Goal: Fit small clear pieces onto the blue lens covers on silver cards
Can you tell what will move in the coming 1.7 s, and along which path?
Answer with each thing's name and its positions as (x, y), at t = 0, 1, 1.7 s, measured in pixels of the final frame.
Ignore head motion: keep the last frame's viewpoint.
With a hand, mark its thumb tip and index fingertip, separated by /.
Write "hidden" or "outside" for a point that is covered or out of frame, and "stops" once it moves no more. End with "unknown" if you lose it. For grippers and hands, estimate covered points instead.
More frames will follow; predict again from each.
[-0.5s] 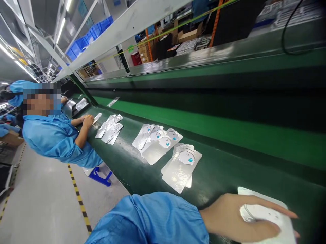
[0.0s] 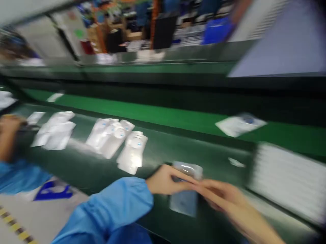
left hand: (203, 195)/(204, 188) (194, 181)/(196, 181) (195, 184)/(197, 179)
right hand: (182, 180)/(181, 184) (198, 181)/(195, 185) (197, 179)/(194, 187)

